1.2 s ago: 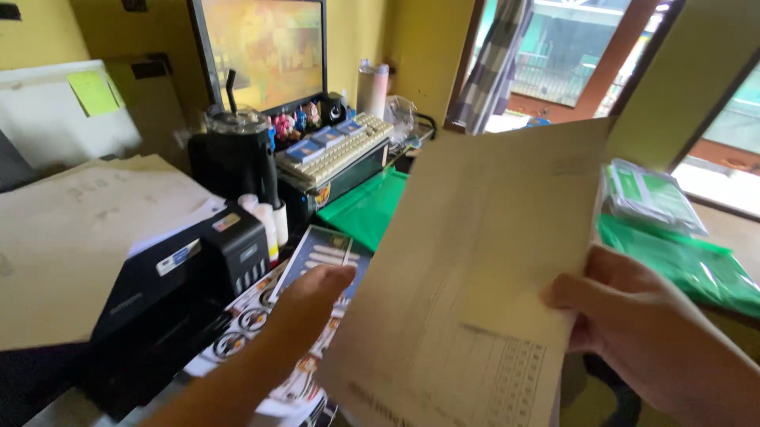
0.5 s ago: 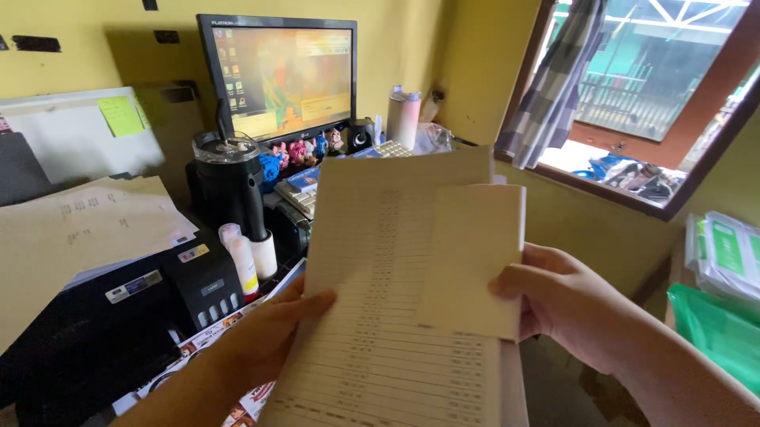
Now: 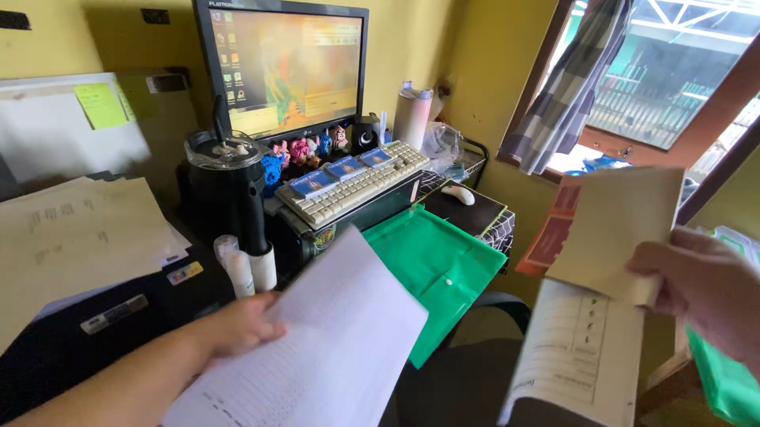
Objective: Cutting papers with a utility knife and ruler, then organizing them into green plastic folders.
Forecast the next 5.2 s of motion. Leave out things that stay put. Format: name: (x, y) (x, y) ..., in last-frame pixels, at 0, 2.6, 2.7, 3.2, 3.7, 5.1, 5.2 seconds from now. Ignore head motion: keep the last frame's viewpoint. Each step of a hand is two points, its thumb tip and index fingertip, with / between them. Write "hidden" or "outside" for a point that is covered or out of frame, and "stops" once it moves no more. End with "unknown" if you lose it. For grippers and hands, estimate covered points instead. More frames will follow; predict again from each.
sheaf of lined forms: (576, 356) (346, 238) stops
folded white and maroon paper: (606, 231) (394, 181) stops
cream keyboard with blue cards: (354, 181) (354, 181) (354, 181) (392, 163) (395, 166) (406, 182) (405, 180)
right hand: (629, 259)/(622, 261) (437, 211)/(435, 218) (434, 191)/(436, 190) (418, 178)/(367, 143) (428, 177)/(379, 146) (444, 181)/(390, 162) (443, 179)/(388, 160)

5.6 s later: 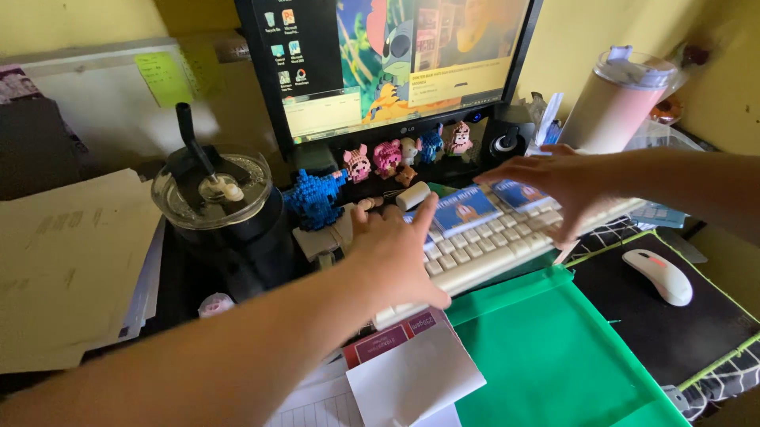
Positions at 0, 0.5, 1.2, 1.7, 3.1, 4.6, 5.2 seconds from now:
cream keyboard with blue cards: (487, 237) (461, 223) (471, 212) stops
black tumbler with straw: (223, 225) (223, 225) (206, 178) (198, 163) (182, 149) stops
lint roller with black handle: (250, 307) (250, 307) (250, 307) (250, 307) (250, 307) (219, 248) (171, 225)
magenta ink bottle: (216, 307) (216, 307) (216, 307) (216, 307) (216, 307) (267, 296) (260, 278)
yellow ink bottle: (218, 359) (218, 359) (218, 359) (218, 359) (218, 359) (263, 337) (265, 305)
left hand: (440, 310)/(427, 192) (406, 240)/(371, 152) (235, 164)/(145, 115) (218, 122)/(142, 76) (225, 164)/(114, 83) (210, 202)/(203, 178) (162, 176)/(149, 145)
right hand: (560, 252)/(472, 180) (532, 246)/(457, 162) outside/(305, 421) (234, 322)/(237, 263) (215, 220)/(228, 212) (247, 294)/(253, 277) (213, 336)/(214, 325)

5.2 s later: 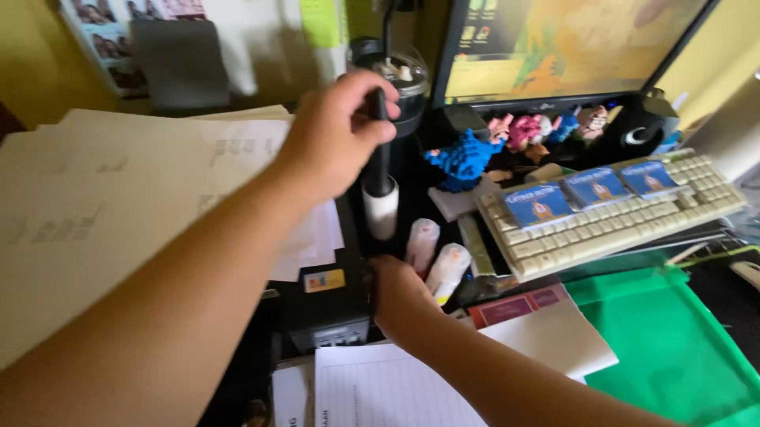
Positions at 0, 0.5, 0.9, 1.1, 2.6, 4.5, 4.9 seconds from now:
sheaf of lined forms: (380, 391) (380, 391) (380, 391) (380, 391) (380, 391) (424, 381) (441, 413)
lint roller with black handle: (380, 178) (373, 138) (363, 162) (357, 167) (375, 180) (392, 238) (392, 238)
left hand: (389, 129)/(391, 96) (380, 86)/(377, 44) (371, 111)/(369, 72) (366, 119)/(364, 81) (396, 146)/(394, 115) unknown
right hand: (365, 291)/(363, 280) (376, 292)/(371, 269) (358, 276)/(357, 260) (361, 278)/(361, 261) (350, 278)/(352, 253) (559, 397)/(564, 392) outside

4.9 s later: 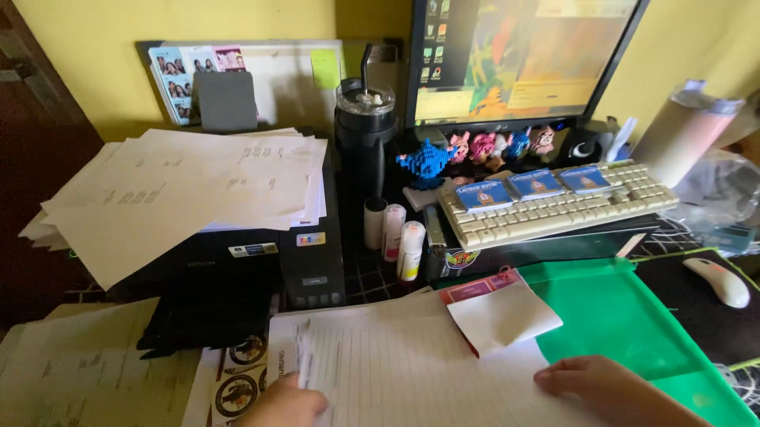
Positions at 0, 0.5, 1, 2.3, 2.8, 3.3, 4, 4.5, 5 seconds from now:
sheaf of lined forms: (422, 368) (374, 388) (403, 317) (358, 393) (361, 351) (396, 287) (374, 300) (394, 281) (406, 297)
left hand: (311, 397)/(308, 388) (238, 420)/(253, 395) (279, 394)/(279, 363) (246, 336)/(247, 294) (171, 229)/(183, 152) (283, 244)/(285, 217) (235, 256)/(221, 226) (271, 293)/(264, 257) (274, 307)/(290, 266)
right hand: (542, 379)/(542, 382) (513, 417)/(508, 414) outside unknown

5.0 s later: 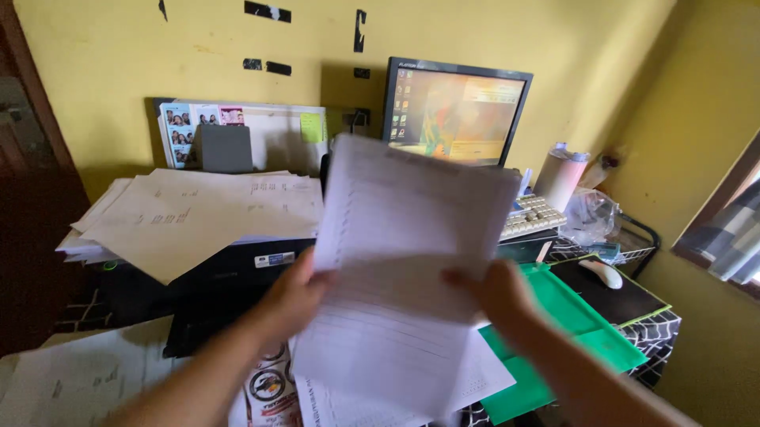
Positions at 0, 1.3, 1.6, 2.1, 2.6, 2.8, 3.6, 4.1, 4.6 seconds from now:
sheaf of lined forms: (404, 279) (391, 308) (394, 315) (402, 317) (403, 318) (406, 316) (417, 323) (412, 333) (423, 332)
small paper clip: hidden hidden (451, 191) (444, 188) (424, 204) (412, 209) (422, 211) (412, 215) (421, 227)
left hand: (332, 274)/(334, 251) (364, 206)/(383, 186) (395, 217)/(417, 200) (403, 226)/(429, 212) (403, 231)/(427, 219) (400, 231)/(424, 218) (413, 239)/(429, 239) (405, 228)/(417, 229) (414, 244)/(425, 248)
right hand: (448, 280)/(455, 281) (497, 210)/(492, 194) (462, 188)/(461, 194) (451, 191)/(449, 194) (449, 194)/(436, 201) (433, 210)/(425, 205) (437, 212)/(443, 216) (428, 217)/(425, 213) (434, 219)/(429, 221)

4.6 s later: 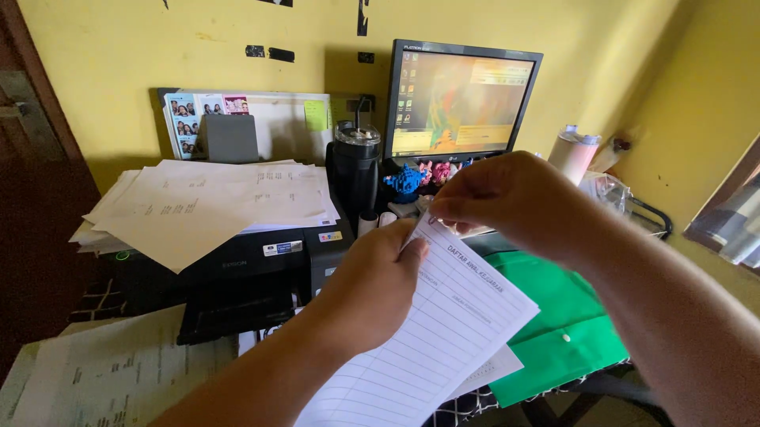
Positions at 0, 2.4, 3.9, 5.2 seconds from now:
stack of printed score sheets: (493, 370) (416, 346) (430, 300) outside
sheaf of lined forms: (433, 326) (413, 349) (424, 298) outside
left hand: (424, 236)/(435, 239) (324, 392)/(308, 398) (341, 320)/(305, 288) (469, 261)/(538, 346)
right hand: (445, 209)/(440, 211) (509, 341)/(509, 335) (507, 333)/(497, 312) outside

